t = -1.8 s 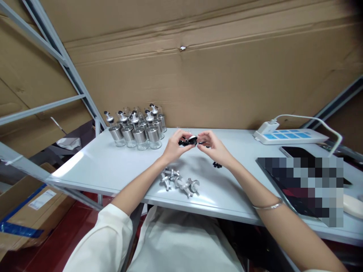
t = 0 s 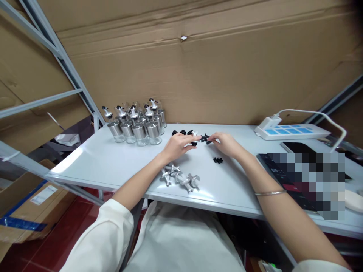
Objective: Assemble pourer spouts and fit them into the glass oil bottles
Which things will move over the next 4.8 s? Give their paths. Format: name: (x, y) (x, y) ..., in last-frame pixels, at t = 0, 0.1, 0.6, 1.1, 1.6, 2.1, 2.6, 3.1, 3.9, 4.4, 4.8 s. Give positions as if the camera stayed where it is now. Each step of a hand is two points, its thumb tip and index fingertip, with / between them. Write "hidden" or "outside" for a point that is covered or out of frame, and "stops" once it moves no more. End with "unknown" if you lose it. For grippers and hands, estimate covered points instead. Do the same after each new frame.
small black spout cap: hidden hidden hidden (207, 148) (202, 138) (198, 140) (199, 139) (201, 139) (197, 130) (197, 131) (194, 130)
left hand: (196, 147)/(201, 138) (196, 148)/(201, 139) (196, 149)/(202, 141) (195, 150)/(202, 142) (190, 151)/(199, 147) (189, 151)/(200, 150) (188, 150)/(200, 148) (191, 152)/(202, 136) (194, 148)/(197, 127) stops
right hand: (214, 140)/(207, 142) (213, 141)/(206, 143) (211, 144)/(204, 146) (210, 147)/(206, 150) (202, 137)/(208, 140) (198, 142)/(199, 140) (198, 141)/(200, 139) (200, 140)/(202, 138) (196, 143)/(194, 131) (195, 143)/(194, 134) (196, 141)/(195, 141)

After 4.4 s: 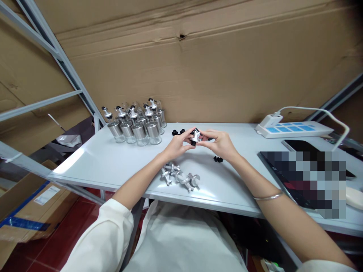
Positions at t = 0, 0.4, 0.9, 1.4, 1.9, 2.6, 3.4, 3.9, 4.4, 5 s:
silver pourer spout with black stopper: (195, 137) (193, 136) (190, 136) (187, 137) (187, 140) (190, 142) stops
black spout lever: hidden hidden (204, 143) (205, 144) (196, 145) (198, 144) (198, 138) stops
left hand: (194, 148)/(197, 126) (193, 147)/(195, 127) (188, 143)/(192, 127) (189, 132)/(191, 136) (193, 138)/(193, 142) (197, 140)/(196, 143) (198, 139)/(196, 141) (197, 142)/(195, 141) (198, 142)/(196, 137) (197, 140)/(198, 137)
right hand: (195, 142)/(194, 133) (196, 140)/(195, 140) (212, 134)/(206, 134) (209, 147)/(204, 149) (200, 148)/(200, 148) (199, 150)/(202, 148) (200, 138)/(201, 134) (197, 140)/(198, 137) stops

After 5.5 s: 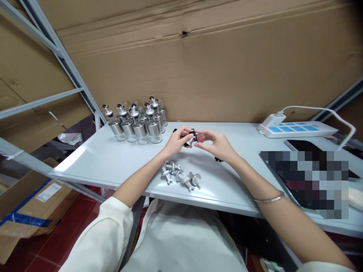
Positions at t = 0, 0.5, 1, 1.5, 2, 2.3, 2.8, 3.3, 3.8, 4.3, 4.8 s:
silver pourer spout with black stopper: (191, 140) (191, 140) (192, 141) (192, 140) (192, 135) (198, 134) (201, 133) (201, 132) (207, 129) (216, 125) (217, 125)
black spout lever: (195, 134) (193, 132) (194, 133) (193, 131) (193, 129) (202, 128) (204, 126) (204, 125) (213, 123) (222, 118) (223, 118)
glass oil bottle with steel sleeve: hidden hidden hidden hidden hidden hidden hidden (138, 114) (146, 66) (194, 135) (200, 149)
left hand: (197, 134)/(192, 134) (197, 133)/(189, 134) (198, 135)/(188, 135) (197, 134)/(188, 135) (196, 132)/(191, 129) (195, 134)/(201, 129) (143, 106)/(139, 105) (144, 110)/(142, 103) outside (197, 122)/(191, 106) (213, 137)/(205, 122)
right hand: (194, 144)/(193, 134) (192, 145)/(195, 140) (196, 146)/(197, 142) (196, 145)/(198, 143) (194, 140)/(195, 132) (195, 138)/(196, 130) (197, 135)/(200, 125) (197, 136)/(199, 126) (203, 131)/(208, 120) (210, 125)/(218, 114) (212, 124)/(213, 123)

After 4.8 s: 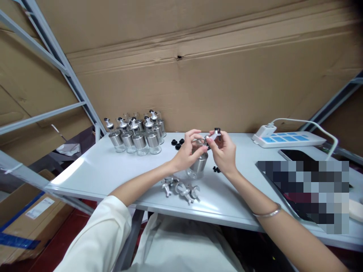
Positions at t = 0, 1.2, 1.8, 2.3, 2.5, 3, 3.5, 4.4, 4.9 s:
silver pourer spout with black stopper: (212, 138) (203, 137) (202, 139) (202, 141) (202, 141) (201, 142) (200, 143) (155, 135) (148, 134)
black spout lever: (218, 131) (206, 128) (204, 129) (203, 131) (202, 132) (201, 133) (200, 135) (156, 129) (148, 128)
glass oil bottle with steel sleeve: (197, 160) (197, 163) (197, 163) (197, 164) (197, 164) (196, 165) (196, 165) (157, 154) (151, 152)
glass oil bottle with pourer: (140, 142) (140, 142) (140, 142) (140, 142) (140, 142) (140, 142) (140, 142) (140, 142) (142, 134)
left hand: (208, 149)/(201, 135) (212, 154)/(214, 147) (201, 134)/(214, 140) (201, 137)/(212, 142) (201, 138)/(210, 143) (200, 142)/(202, 145) (199, 143)/(194, 145) (147, 148)/(143, 137) (149, 146)/(145, 135)
right hand: (207, 137)/(208, 135) (204, 137)/(198, 137) (202, 138)/(198, 140) (202, 139)/(198, 140) (202, 140)/(198, 141) (201, 141)/(196, 141) (199, 143)/(196, 143) (158, 147)/(154, 132) (150, 148)/(147, 131)

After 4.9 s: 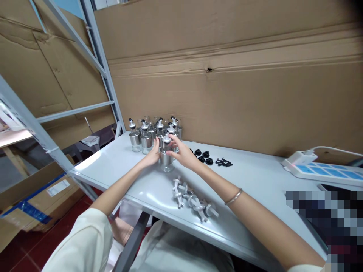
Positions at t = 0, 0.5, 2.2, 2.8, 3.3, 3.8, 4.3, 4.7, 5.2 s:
silver pourer spout with black stopper: (166, 138) (162, 135) (156, 129) stops
black spout lever: (167, 132) (162, 130) (155, 124) stops
glass oil bottle with steel sleeve: (166, 156) (163, 154) (157, 146) stops
glass oil bottle with steel sleeve: hidden hidden hidden (147, 127) (149, 126) (128, 132) (144, 145) stops
glass oil bottle with pourer: (160, 138) (162, 130) (162, 134) stops
glass oil bottle with pourer: (146, 141) (146, 141) (146, 141) (146, 141) (146, 141) (146, 141) (147, 133) stops
left hand: (164, 150)/(162, 138) (153, 139)/(158, 137) (149, 121)/(152, 121) (151, 121)/(151, 116) (151, 115)/(149, 109) (122, 115)/(113, 105) (143, 137)/(139, 136) (122, 121)/(125, 121) (141, 122)/(141, 124)
right hand: (167, 153)/(166, 136) (161, 148)/(174, 130) (161, 147)/(179, 130) (162, 150)/(176, 132) (164, 150)/(176, 135) (165, 148)/(177, 134) stops

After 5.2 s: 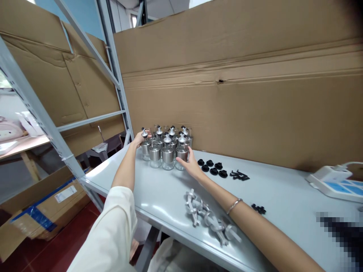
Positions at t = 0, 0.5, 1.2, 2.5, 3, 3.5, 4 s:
glass oil bottle with steel sleeve: (147, 138) (129, 153) (142, 152) (146, 148) stops
glass oil bottle with steel sleeve: hidden hidden hidden (200, 145) (178, 163) (184, 157) (185, 156)
glass oil bottle with pourer: (181, 156) (182, 155) (182, 156) (182, 156) (184, 148) (188, 143) (187, 142)
glass oil bottle with pourer: (146, 149) (146, 149) (148, 143) (150, 140) stops
left hand: (151, 131)/(150, 132) (134, 146)/(132, 144) (145, 145)/(140, 140) (161, 161)/(155, 147) (167, 164)/(170, 158) (169, 143)/(168, 134) unknown
right hand: (176, 157)/(187, 145) (176, 160)/(190, 146) (186, 149)/(191, 144) (208, 135)/(211, 128) (183, 153)/(182, 147) (182, 150)/(189, 137) (177, 152)/(200, 138)

